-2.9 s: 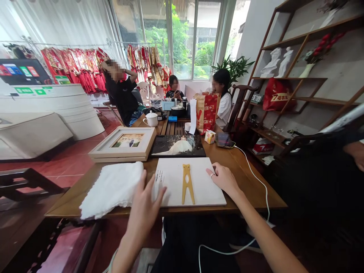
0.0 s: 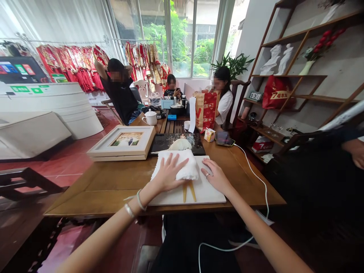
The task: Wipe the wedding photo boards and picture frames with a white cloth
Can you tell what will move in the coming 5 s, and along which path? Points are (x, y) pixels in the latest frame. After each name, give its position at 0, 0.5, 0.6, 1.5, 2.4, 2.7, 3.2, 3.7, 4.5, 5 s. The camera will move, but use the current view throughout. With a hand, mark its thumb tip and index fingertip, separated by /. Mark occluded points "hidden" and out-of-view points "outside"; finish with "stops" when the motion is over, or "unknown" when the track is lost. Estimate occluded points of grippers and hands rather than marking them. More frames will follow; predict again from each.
white cloth: (175, 166) (184, 180) (188, 193) (193, 171) (177, 163) (176, 166) (169, 190) (171, 162) (166, 182) (170, 163)
left hand: (187, 181)/(188, 161) (196, 204)/(202, 178) (203, 222)/(207, 187) (207, 190)/(208, 169) (185, 177)/(190, 159) (184, 179)/(190, 163) (173, 216)/(186, 185) (180, 173)/(183, 155) (177, 199)/(183, 176) (179, 170)/(182, 157)
right hand: (202, 169)/(200, 162) (206, 169)/(200, 162) (206, 169)/(200, 162) (213, 163)/(207, 158) (202, 170)/(200, 160) stops

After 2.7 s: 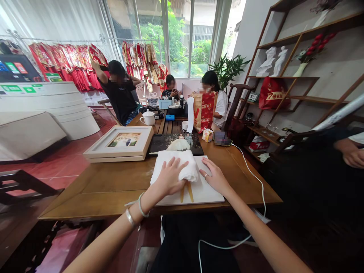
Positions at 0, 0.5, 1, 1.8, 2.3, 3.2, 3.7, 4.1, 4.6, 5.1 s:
white cloth: (175, 167) (168, 190) (169, 162) (165, 183) (168, 163) (175, 165) (185, 186) (189, 181) (191, 164) (192, 212)
left hand: (183, 180)/(188, 163) (172, 217)/(185, 186) (178, 173)/(182, 155) (176, 199)/(181, 176) (178, 170)/(180, 157) (187, 176)/(188, 158) (196, 210)/(202, 180) (203, 203)/(203, 177) (204, 178)/(205, 161) (214, 242)/(209, 198)
right hand: (201, 170)/(199, 160) (201, 170)/(199, 161) (201, 170)/(199, 160) (201, 170)/(199, 161) (201, 170)/(200, 160) (201, 170)/(199, 160) (205, 168)/(199, 160) (206, 166)/(200, 159) (211, 164)/(206, 156) (201, 169)/(196, 165)

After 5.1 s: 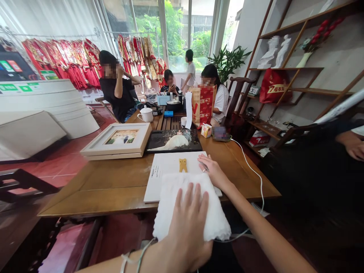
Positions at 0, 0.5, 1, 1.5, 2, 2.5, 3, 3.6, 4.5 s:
white cloth: (190, 206) (168, 162) (196, 200) (180, 168) (170, 181) (167, 163) (165, 175) (164, 162) (171, 182)
left hand: (211, 235)/(207, 193) (180, 173)/(181, 156) (217, 227)/(209, 186) (192, 182)/(193, 161) (175, 202)/(187, 174) (177, 178)/(179, 156) (173, 192)/(180, 169) (169, 177)/(175, 160) (181, 201)/(187, 174)

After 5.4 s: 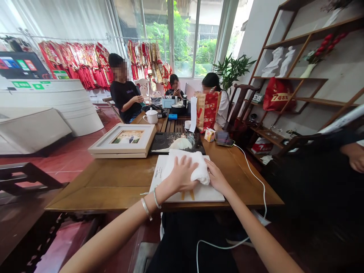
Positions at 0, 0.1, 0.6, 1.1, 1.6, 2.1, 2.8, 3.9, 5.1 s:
white cloth: (187, 166) (187, 173) (194, 191) (189, 163) (199, 211) (185, 185) (187, 158) (180, 194) (170, 190)
left hand: (198, 181)/(198, 166) (200, 192)/(200, 173) (213, 213)/(204, 182) (200, 175)/(201, 160) (219, 247)/(216, 201) (195, 204)/(199, 180) (200, 163)/(204, 159) (189, 221)/(202, 189) (175, 215)/(189, 183)

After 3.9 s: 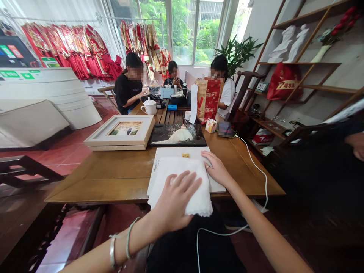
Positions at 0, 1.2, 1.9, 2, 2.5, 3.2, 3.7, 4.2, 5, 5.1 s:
white cloth: (180, 186) (170, 181) (167, 152) (166, 157) (160, 182) (166, 160) (166, 186) (176, 155) (182, 190) (182, 183)
left hand: (189, 212)/(202, 180) (175, 206)/(189, 175) (176, 161)/(180, 149) (175, 168)/(181, 154) (169, 200)/(180, 175) (177, 171)/(182, 154) (180, 206)/(187, 177) (187, 164)/(190, 148) (196, 216)/(204, 183) (197, 204)/(202, 175)

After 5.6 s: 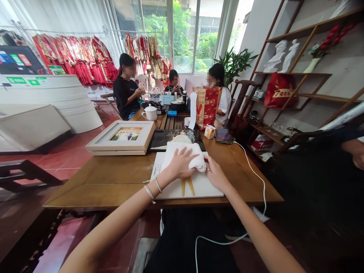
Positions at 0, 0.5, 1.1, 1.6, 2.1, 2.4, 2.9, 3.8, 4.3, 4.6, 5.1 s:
white cloth: (183, 158) (193, 191) (186, 157) (191, 154) (188, 191) (187, 178) (183, 166) (180, 159) (168, 166) (160, 194) (162, 158)
left hand: (195, 169)/(199, 155) (212, 219)/(210, 185) (199, 165)/(201, 154) (201, 157)/(202, 156) (202, 220)/(209, 190) (199, 197)/(203, 177) (194, 181)/(199, 164) (189, 167)/(194, 154) (177, 178)/(183, 161) (169, 214)/(180, 182) (174, 168)/(176, 153)

